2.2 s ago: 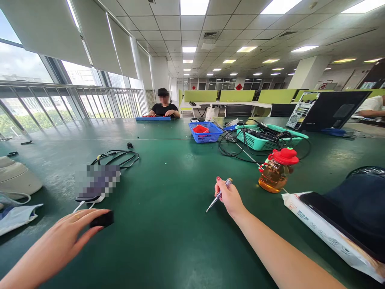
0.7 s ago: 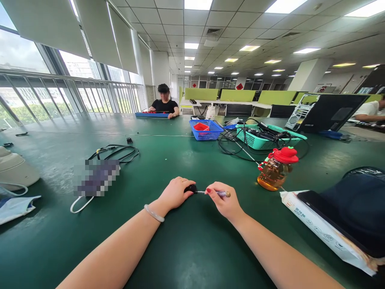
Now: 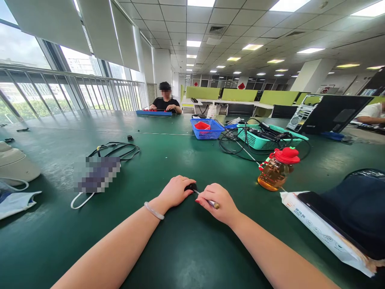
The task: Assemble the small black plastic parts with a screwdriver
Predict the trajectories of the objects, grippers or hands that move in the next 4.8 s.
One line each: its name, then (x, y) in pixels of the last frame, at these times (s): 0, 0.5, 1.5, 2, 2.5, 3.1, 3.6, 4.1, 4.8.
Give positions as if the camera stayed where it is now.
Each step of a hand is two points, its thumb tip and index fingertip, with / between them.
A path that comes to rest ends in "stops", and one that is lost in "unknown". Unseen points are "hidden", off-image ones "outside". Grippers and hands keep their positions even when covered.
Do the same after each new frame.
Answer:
silver screwdriver: (208, 200) (205, 204) (203, 208) (204, 205) (207, 198) (206, 201) (202, 207) (203, 204) (206, 193)
right hand: (198, 199)/(199, 203) (194, 205)/(198, 206) (193, 204)/(200, 211) (194, 203)/(201, 208) (197, 199)/(199, 202) (196, 202)/(200, 207) (193, 208)/(198, 210) (194, 202)/(197, 206) (199, 193)/(198, 192)

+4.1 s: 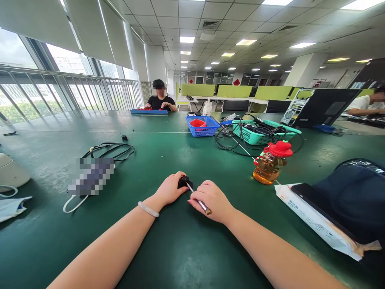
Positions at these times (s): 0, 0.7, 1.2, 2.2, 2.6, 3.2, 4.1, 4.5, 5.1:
silver screwdriver: (199, 201) (202, 190) (206, 179) (204, 184) (207, 183) (199, 195) (204, 185) (207, 178) (203, 179)
left hand: (185, 187)/(186, 178) (187, 188)/(188, 177) (187, 189)/(190, 175) (188, 190)/(190, 180) (188, 191)/(190, 179) (188, 191)/(190, 179) (188, 185)/(191, 175) (179, 179)/(181, 177) (190, 186)/(192, 180)
right hand: (190, 199)/(194, 203) (195, 191)/(194, 190) (202, 178)/(198, 177) (202, 183)/(196, 186) (204, 184)/(198, 188) (196, 195)/(188, 198) (201, 184)/(195, 185) (204, 179)/(201, 177) (201, 182)/(197, 177)

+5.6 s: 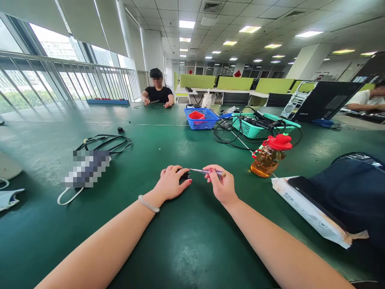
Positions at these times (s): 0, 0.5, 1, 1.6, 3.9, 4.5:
silver screwdriver: (208, 172) (206, 174) (206, 183) stops
black plastic housing: (185, 176) (183, 179) (115, 207) (78, 219) hidden hidden
black plastic housing: hidden hidden hidden hidden (78, 210) (86, 210)
left hand: (190, 179)/(189, 170) (184, 182)/(186, 179) (114, 210)/(121, 204) (82, 227)/(86, 214) (75, 214)/(85, 200) (87, 211)/(96, 201)
right hand: (210, 168)/(203, 171) (208, 169)/(201, 173) (207, 162)/(207, 178) (207, 162)/(207, 177) stops

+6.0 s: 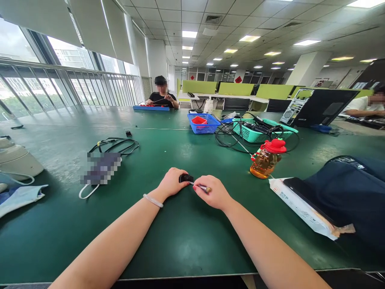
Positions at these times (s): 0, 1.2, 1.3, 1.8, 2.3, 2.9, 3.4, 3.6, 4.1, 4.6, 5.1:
silver screwdriver: (200, 186) (192, 200) (195, 197) (198, 194) (198, 194) (205, 182) (204, 184) (203, 185) (201, 188) (202, 187) (203, 185)
right hand: (195, 187)/(195, 191) (187, 202)/(190, 201) (189, 196)/(192, 198) (192, 191)/(194, 196) (192, 191)/(194, 196) (199, 178)/(203, 185) (198, 181)/(199, 187) (197, 183)/(198, 188) (195, 185)/(197, 191) (196, 185)/(197, 190) (197, 183)/(199, 188)

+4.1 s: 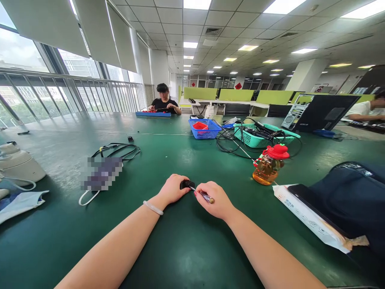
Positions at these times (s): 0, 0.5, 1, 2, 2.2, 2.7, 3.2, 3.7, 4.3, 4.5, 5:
silver screwdriver: (203, 195) (203, 194) (205, 192) (206, 192) (206, 192) (206, 192) (204, 194) (197, 204) stops
right hand: (197, 192)/(199, 198) (197, 192)/(199, 197) (198, 189)/(200, 195) (199, 189)/(201, 195) (199, 189)/(201, 195) (198, 190)/(201, 195) (198, 190)/(199, 196) (192, 201)/(195, 205) stops

